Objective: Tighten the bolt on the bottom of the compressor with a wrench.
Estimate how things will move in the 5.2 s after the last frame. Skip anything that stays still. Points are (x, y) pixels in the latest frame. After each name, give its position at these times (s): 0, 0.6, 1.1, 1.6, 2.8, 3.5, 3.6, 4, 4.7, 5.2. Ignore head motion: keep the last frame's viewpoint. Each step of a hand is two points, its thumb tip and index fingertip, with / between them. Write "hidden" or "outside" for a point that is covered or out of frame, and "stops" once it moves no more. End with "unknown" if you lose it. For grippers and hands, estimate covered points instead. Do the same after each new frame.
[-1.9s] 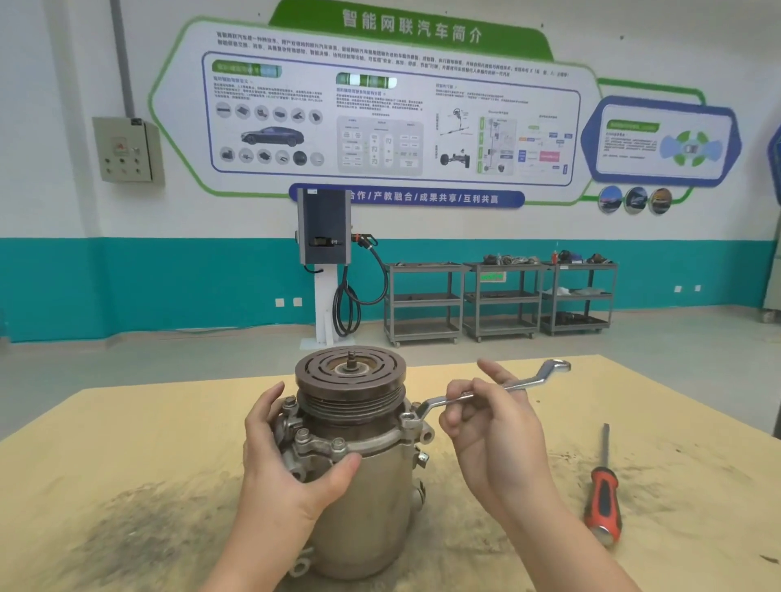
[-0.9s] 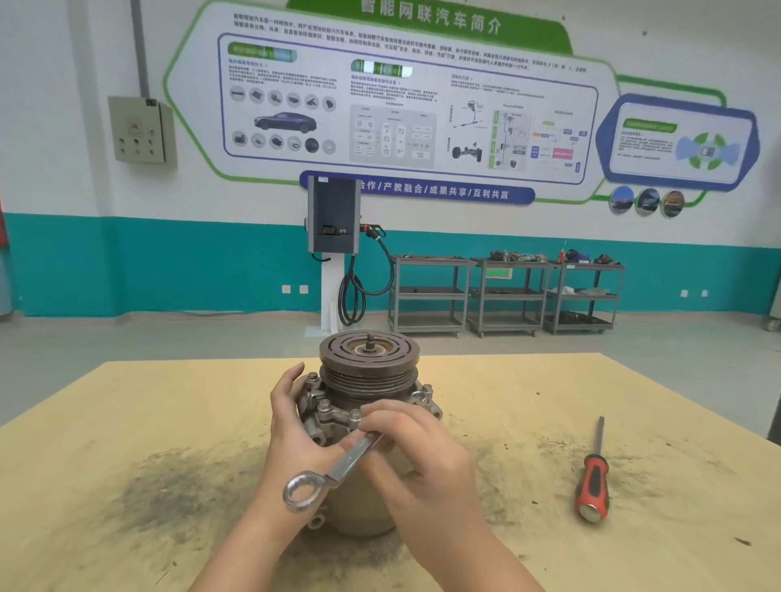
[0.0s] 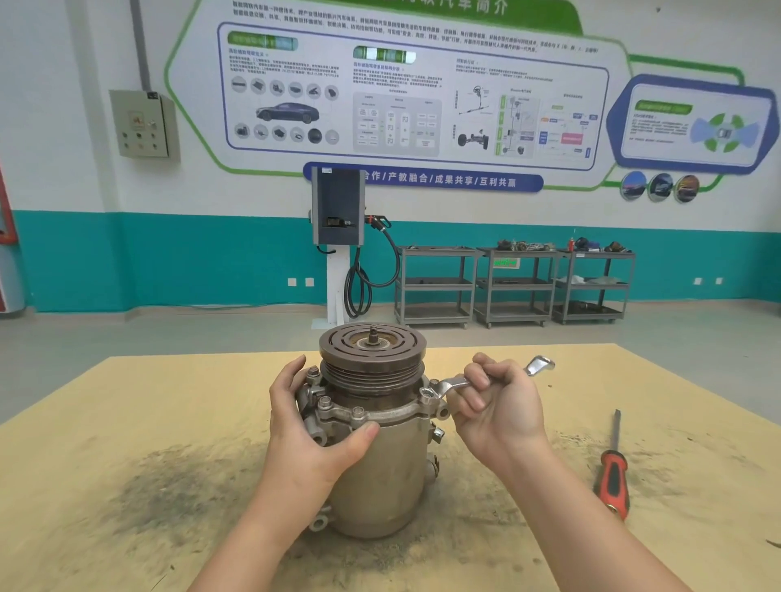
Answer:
silver offset ring wrench: (488, 378) (486, 374) (453, 487) (520, 376) (528, 388) (495, 367) (510, 382) (483, 357) (465, 468) (522, 351)
left hand: (381, 436)/(313, 352) (382, 436)/(310, 352) (384, 434)/(310, 352) (381, 435)/(313, 353) (442, 426)/(323, 375) (386, 423)/(338, 364) (382, 425)/(335, 363) (382, 423)/(337, 361) (383, 424)/(343, 369) (383, 419)/(338, 364)
right hand: (475, 372)/(478, 365) (467, 367)/(471, 362) (411, 428)/(411, 426) (506, 360)/(506, 351) (505, 372)/(514, 354) (483, 363)/(490, 351) (491, 375)/(502, 366) (478, 339)/(473, 338) (424, 414)/(439, 416) (511, 342)/(512, 329)

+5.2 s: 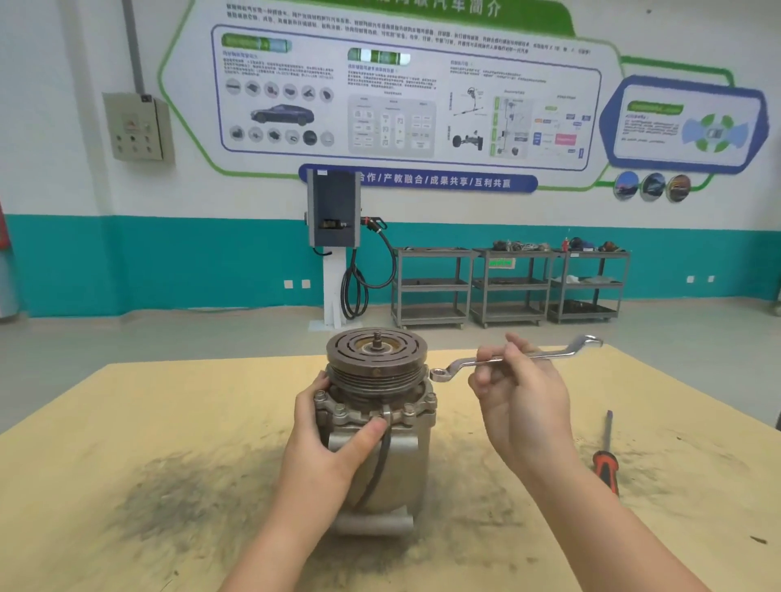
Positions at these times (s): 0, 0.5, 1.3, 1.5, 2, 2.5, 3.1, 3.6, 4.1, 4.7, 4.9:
silver offset ring wrench: (515, 358) (469, 363) (535, 368) (505, 368) (503, 382) (512, 389) (502, 383) (364, 452) (525, 378) (502, 390) (500, 383)
left hand: (381, 427)/(337, 373) (382, 429)/(338, 374) (382, 427)/(340, 376) (386, 443)/(341, 374) (386, 445)/(343, 375) (406, 445)/(349, 386) (392, 439)/(325, 360) (396, 436)/(324, 361) (370, 424)/(318, 356) (374, 426)/(319, 356) (377, 427)/(321, 357)
right hand: (504, 349)/(505, 336) (457, 357)/(460, 354) (508, 352)/(514, 343) (490, 360)/(492, 351) (482, 374)/(487, 364) (489, 376)/(494, 359) (482, 372)/(488, 365) (377, 428)/(383, 419) (512, 362)/(507, 355) (492, 367)/(488, 366) (498, 362)/(486, 364)

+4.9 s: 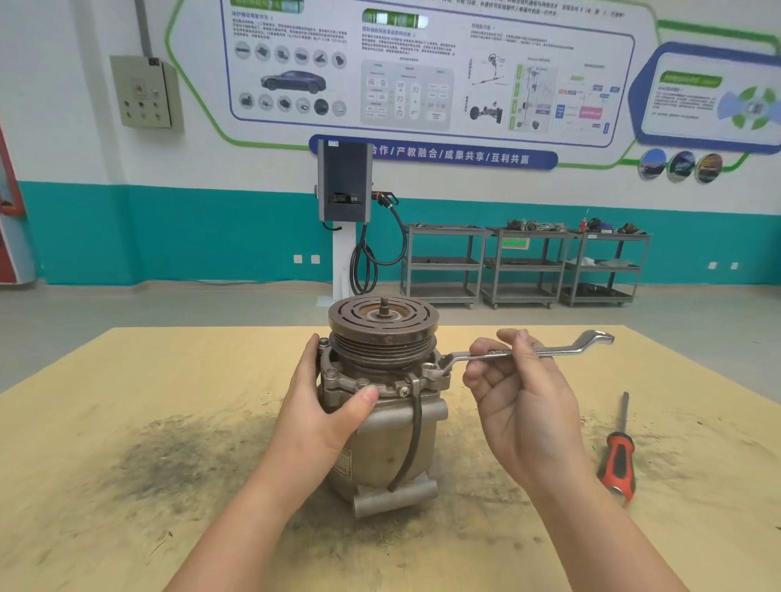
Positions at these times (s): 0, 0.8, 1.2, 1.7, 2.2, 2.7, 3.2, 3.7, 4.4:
silver offset ring wrench: (515, 354) (550, 392) (460, 433) (529, 348) (538, 390) (574, 397) (507, 343) (482, 340) (418, 458)
left hand: (379, 394)/(323, 322) (387, 393)/(323, 322) (386, 394)/(320, 325) (384, 386)/(324, 325) (370, 397)/(326, 322) (397, 418)/(325, 322) (402, 422)/(339, 332) (400, 422)/(343, 333) (401, 409)/(340, 336)
right hand: (514, 332)/(500, 333) (536, 361)/(534, 350) (417, 385)/(410, 376) (511, 339)/(511, 321) (537, 340)/(519, 375) (561, 330)/(541, 340) (479, 324)/(465, 312) (457, 324)/(450, 327) (412, 419)/(410, 400)

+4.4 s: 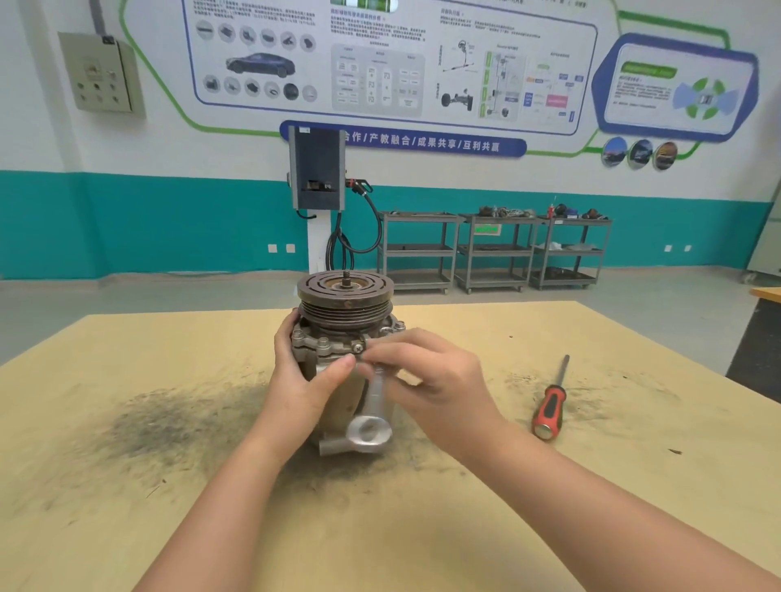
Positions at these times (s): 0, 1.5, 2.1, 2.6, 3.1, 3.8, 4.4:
silver offset ring wrench: (375, 397) (444, 389) (483, 326) (481, 319) (465, 346) (471, 310) (472, 328)
left hand: (363, 363)/(311, 306) (354, 365)/(299, 301) (344, 362)/(303, 305) (407, 359)/(307, 325) (398, 359)/(318, 326) (325, 374)/(290, 307) (346, 384)/(304, 297)
right hand: (370, 367)/(368, 351) (399, 338)/(396, 331) (465, 298)/(462, 286) (454, 296)/(449, 282) (444, 304)/(433, 299) (469, 296)/(468, 288) (482, 305)/(473, 308)

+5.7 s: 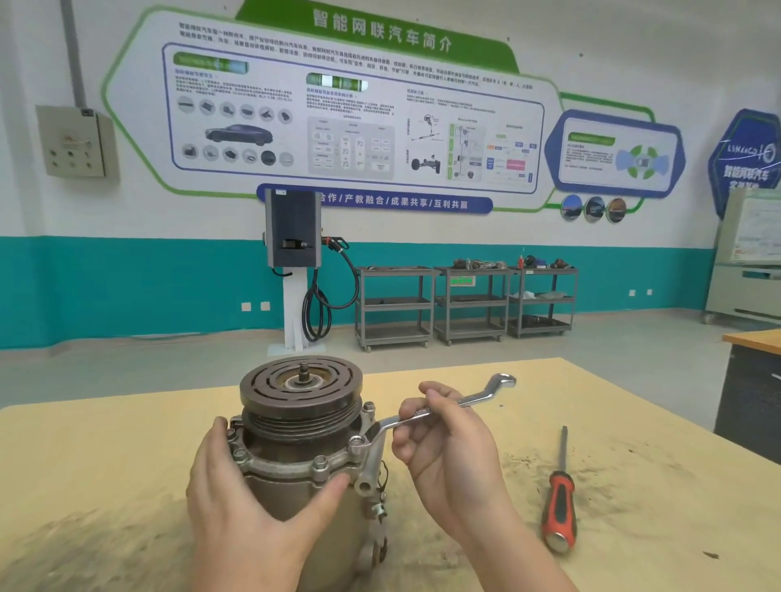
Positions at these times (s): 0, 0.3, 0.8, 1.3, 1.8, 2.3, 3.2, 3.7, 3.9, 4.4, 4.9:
silver offset ring wrench: (433, 410) (465, 469) (474, 472) (429, 421) (443, 444) (448, 465) (429, 409) (430, 450) (418, 481) (428, 413) (424, 432)
metal compressor with pulley: (307, 478) (304, 487) (305, 483) (296, 482) (295, 483) (298, 483) (283, 478) (280, 482) (280, 481) (286, 477) (290, 482)
left hand: (352, 510)/(239, 403) (354, 484)/(235, 406) (341, 484)/(240, 409) (309, 489)/(235, 405) (309, 489)/(249, 423) (310, 483)/(250, 419) (315, 506)/(235, 408) (310, 505)/(228, 413) (314, 501)/(220, 409) (367, 488)/(203, 435) (346, 486)/(215, 428)
right hand: (427, 396)/(422, 388) (442, 415)/(426, 421) (439, 406)/(435, 400) (403, 400)/(397, 386) (403, 416)/(397, 410) (401, 428)/(379, 427) (425, 385)/(421, 387) (411, 413)/(413, 414) (384, 440)/(372, 428) (417, 393)/(415, 395) (411, 412)/(403, 411)

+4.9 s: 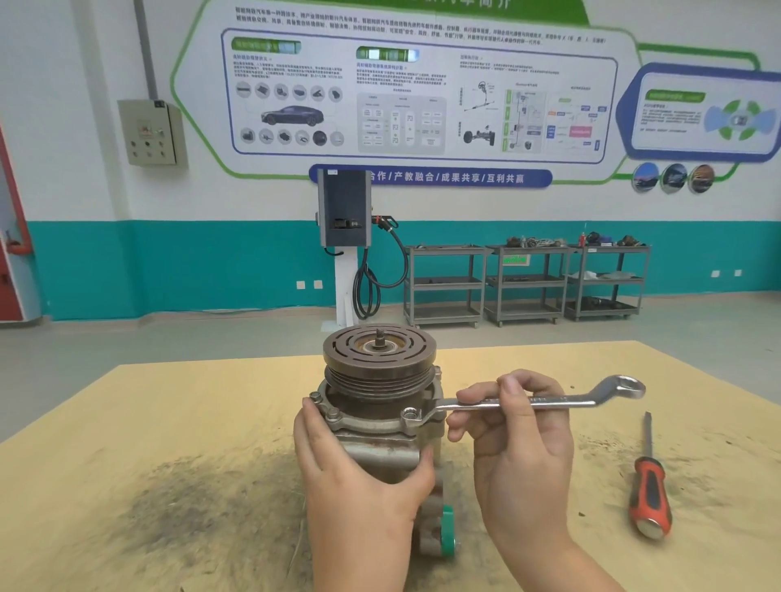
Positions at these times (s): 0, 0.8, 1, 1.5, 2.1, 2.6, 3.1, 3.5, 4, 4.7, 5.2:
silver offset ring wrench: (522, 403) (545, 420) (552, 439) (549, 379) (495, 381) (528, 389) (513, 389) (499, 499) (521, 390) (503, 382) (540, 475)
left hand: (432, 452)/(309, 389) (388, 438)/(330, 374) (389, 437)/(327, 376) (403, 455)/(319, 372) (429, 470)/(318, 368) (427, 472)/(318, 369) (428, 463)/(316, 369) (429, 465)/(321, 372) (437, 463)/(312, 383) (425, 458)/(316, 391) (421, 442)/(315, 395)
right hand: (506, 382)/(499, 381) (529, 382)/(514, 389) (522, 403)/(491, 400) (547, 354)/(537, 352) (486, 365)/(487, 357) (523, 363)/(516, 369) (506, 369)/(506, 372) (448, 436)/(421, 413) (507, 375)/(507, 365) (491, 371)/(493, 369) (479, 421)/(470, 393)

